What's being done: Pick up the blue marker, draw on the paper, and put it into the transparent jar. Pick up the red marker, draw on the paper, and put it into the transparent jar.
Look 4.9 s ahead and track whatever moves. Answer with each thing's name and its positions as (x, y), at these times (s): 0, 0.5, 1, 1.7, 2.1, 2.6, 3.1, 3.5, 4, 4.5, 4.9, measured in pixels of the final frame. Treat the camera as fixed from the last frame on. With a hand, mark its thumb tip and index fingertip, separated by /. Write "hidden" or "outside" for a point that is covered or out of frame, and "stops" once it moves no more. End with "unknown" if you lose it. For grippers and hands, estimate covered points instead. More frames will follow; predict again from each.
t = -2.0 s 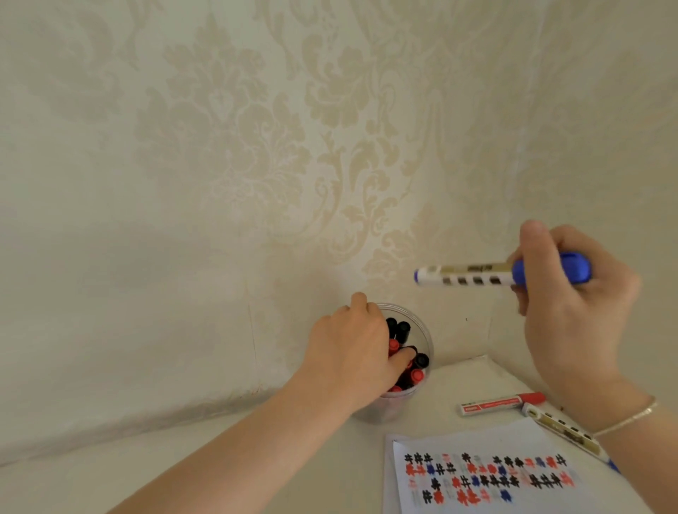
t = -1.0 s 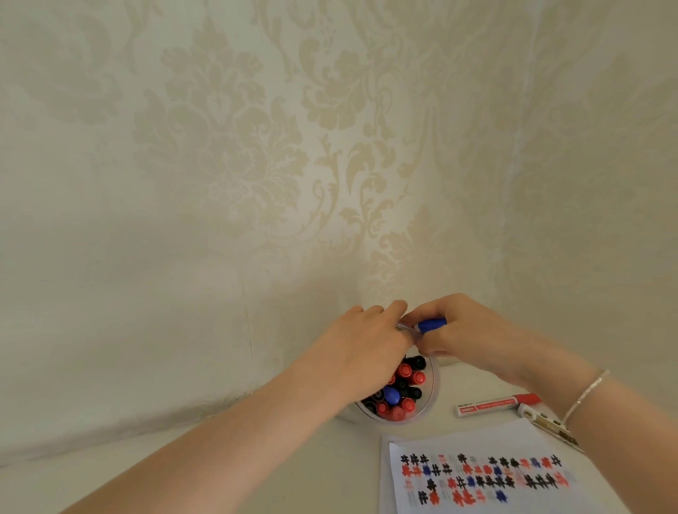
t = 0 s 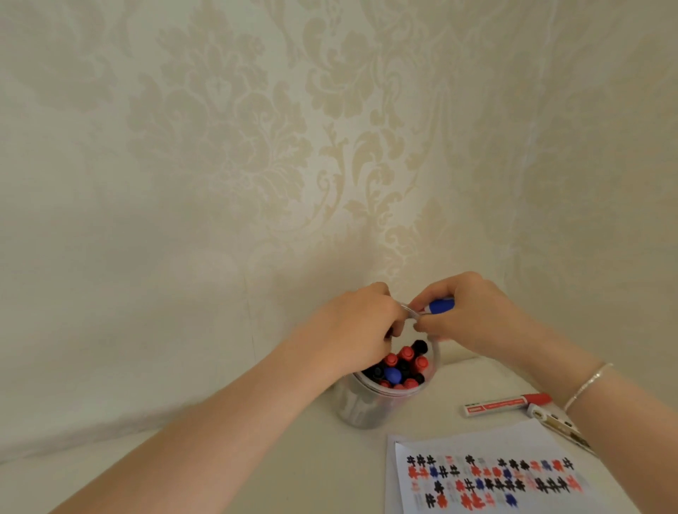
blue-capped marker: (429, 307) (450, 285) (415, 323) (393, 319) hidden hidden hidden hidden hidden hidden hidden
red-capped marker: (506, 404) (506, 404) (506, 404) (506, 404) (506, 404) (494, 374) (492, 390) (522, 349) (538, 356) (576, 368) (646, 408)
transparent jar of markers: (383, 374) (383, 377) (387, 374) (378, 366) (376, 365) (373, 359) stops
left hand: (388, 333)/(396, 332) (385, 327)/(397, 319) (392, 327)/(404, 317) (382, 305)/(388, 300) (396, 288)/(411, 271) (484, 369)/(502, 353) (456, 394)/(462, 367) (465, 394)/(430, 341) (507, 370)/(509, 373) (532, 371)/(515, 418) (517, 407)/(491, 427)
right hand: (417, 322)/(405, 315) (449, 276)/(446, 291) (405, 329)/(418, 304) (405, 305)/(389, 298) (429, 296)/(418, 287) (497, 372)/(474, 363) (501, 396)/(469, 365) (489, 360)/(497, 355) (468, 357)/(483, 367) (491, 355)/(497, 372) (550, 356)/(557, 373)

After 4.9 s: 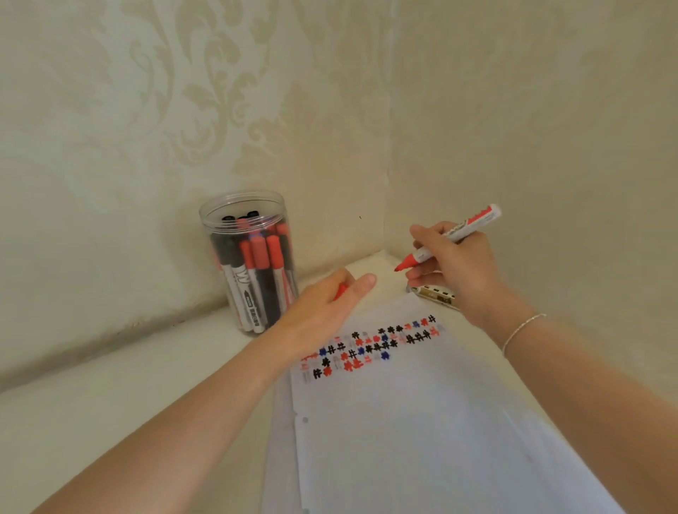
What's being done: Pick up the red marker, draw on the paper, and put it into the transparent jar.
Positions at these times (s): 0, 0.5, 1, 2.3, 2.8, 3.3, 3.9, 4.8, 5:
red-capped marker: (449, 237) (432, 307) (422, 306) (421, 304) (416, 310) (386, 316) (370, 324) (238, 92) (238, 108)
left hand: (377, 275)/(364, 302) (362, 337)/(387, 347) (361, 343)/(393, 346) (361, 342)/(391, 345) (366, 343)/(367, 323) (369, 326)/(370, 336) (352, 303)/(347, 348) (231, 53)/(223, 9) (206, 118)/(212, 120)
right hand: (411, 229)/(417, 243) (403, 319)/(417, 320) (400, 323)/(412, 323) (400, 324)/(415, 325) (394, 297)/(399, 310) (394, 290)/(375, 308) (382, 290)/(414, 328) (245, 118)/(243, 113) (238, 127)/(241, 109)

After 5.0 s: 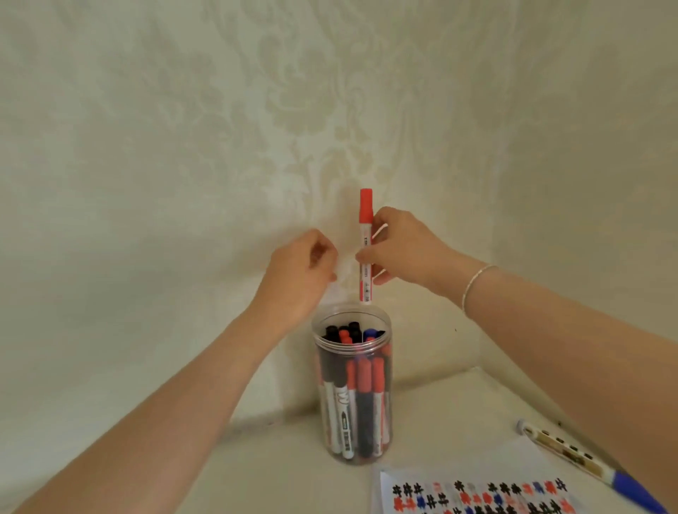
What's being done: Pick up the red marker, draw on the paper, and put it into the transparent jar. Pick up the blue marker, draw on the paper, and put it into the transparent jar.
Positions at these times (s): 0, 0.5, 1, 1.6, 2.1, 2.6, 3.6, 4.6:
red-capped marker: (366, 247) (375, 280) (381, 324) (377, 340) (375, 352) hidden hidden hidden
blue-capped marker: (588, 464) (588, 464) (588, 464) (588, 464) (588, 464) (588, 464) (537, 395) (610, 418)
transparent jar of markers: (355, 386) (353, 395) (362, 399) (369, 408) (368, 406) (347, 391) stops
left hand: (333, 249)/(338, 252) (376, 352)/(367, 321) (361, 347)/(354, 342) (377, 352)/(365, 352) (370, 346)/(360, 345) (340, 335)/(334, 334) (516, 416)/(509, 405) (511, 433)/(496, 447)
right hand: (357, 255)/(361, 240) (369, 293)/(372, 276) (379, 330)/(367, 332) (363, 338)/(368, 328) (374, 346)/(367, 343) (433, 329)/(422, 340) (525, 387)/(521, 362) (549, 378)/(562, 401)

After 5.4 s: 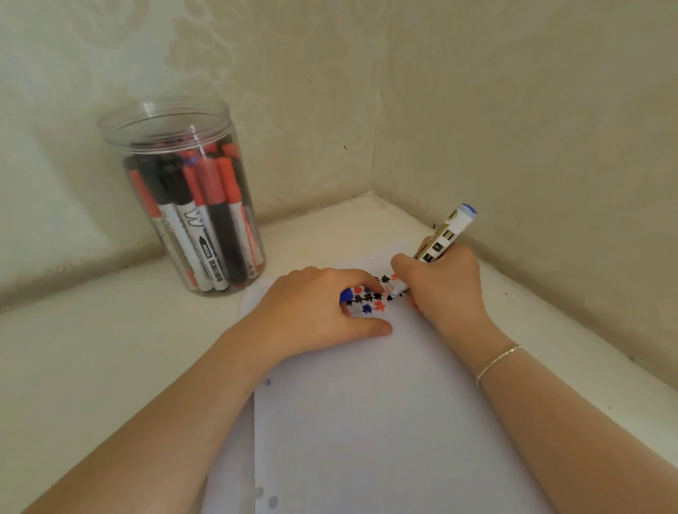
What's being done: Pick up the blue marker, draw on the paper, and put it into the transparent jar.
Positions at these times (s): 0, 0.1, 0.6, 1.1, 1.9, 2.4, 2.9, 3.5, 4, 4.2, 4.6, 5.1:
blue-capped marker: (432, 248) (430, 250) (428, 251) (429, 249) (435, 243) (397, 262) (394, 258) (372, 247) (356, 255) (358, 256) (307, 121) outside
left hand: (396, 324)/(388, 287) (395, 324)/(390, 285) (399, 323)/(389, 285) (397, 323)/(388, 285) (361, 294)/(355, 257) (362, 299)/(361, 276) (371, 282)/(365, 289) (350, 249)/(356, 253) (340, 232)/(330, 256) (341, 239)/(331, 259) (300, 130)/(276, 102) outside
right hand: (403, 265)/(420, 275) (402, 266)/(417, 278) (398, 270)/(413, 279) (397, 266)/(418, 273) (400, 224)/(405, 236) (372, 246)/(386, 261) (390, 228)/(374, 258) (385, 237)/(396, 244) (375, 229)/(390, 261) (376, 229)/(391, 261) (353, 151)/(341, 143) (137, 23)/(151, 18)

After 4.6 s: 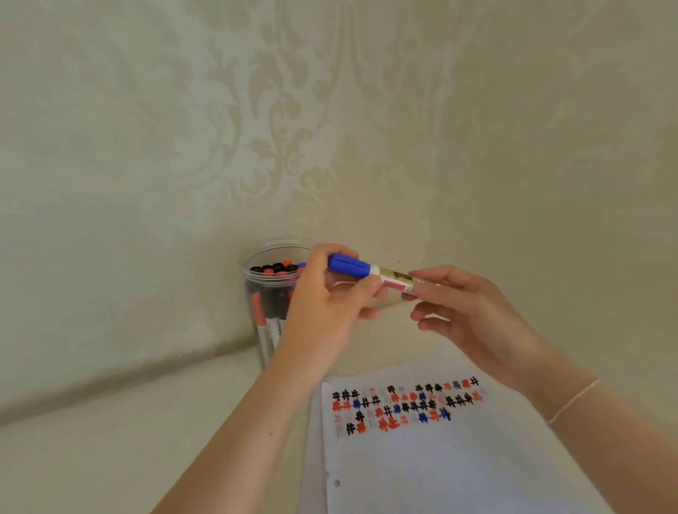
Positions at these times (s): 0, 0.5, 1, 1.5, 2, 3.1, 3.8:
blue-capped marker: (386, 278) (290, 183) (300, 213) (309, 241) (311, 246) (301, 276) (295, 271)
transparent jar of markers: (273, 307) (273, 307) (285, 321) (295, 335) (293, 339) (297, 339) (291, 326)
left hand: (376, 276)/(360, 257) (290, 159)/(301, 103) (294, 266)/(279, 279) (293, 286)/(291, 295) (288, 272)/(286, 269) (284, 268)/(286, 260) (275, 246)/(293, 250)
right hand: (415, 293)/(404, 282) (276, 206)/(283, 201) (291, 211)/(285, 213) (302, 241)/(298, 239) (299, 257)/(305, 239) (307, 271)/(292, 270) (327, 259)/(293, 260)

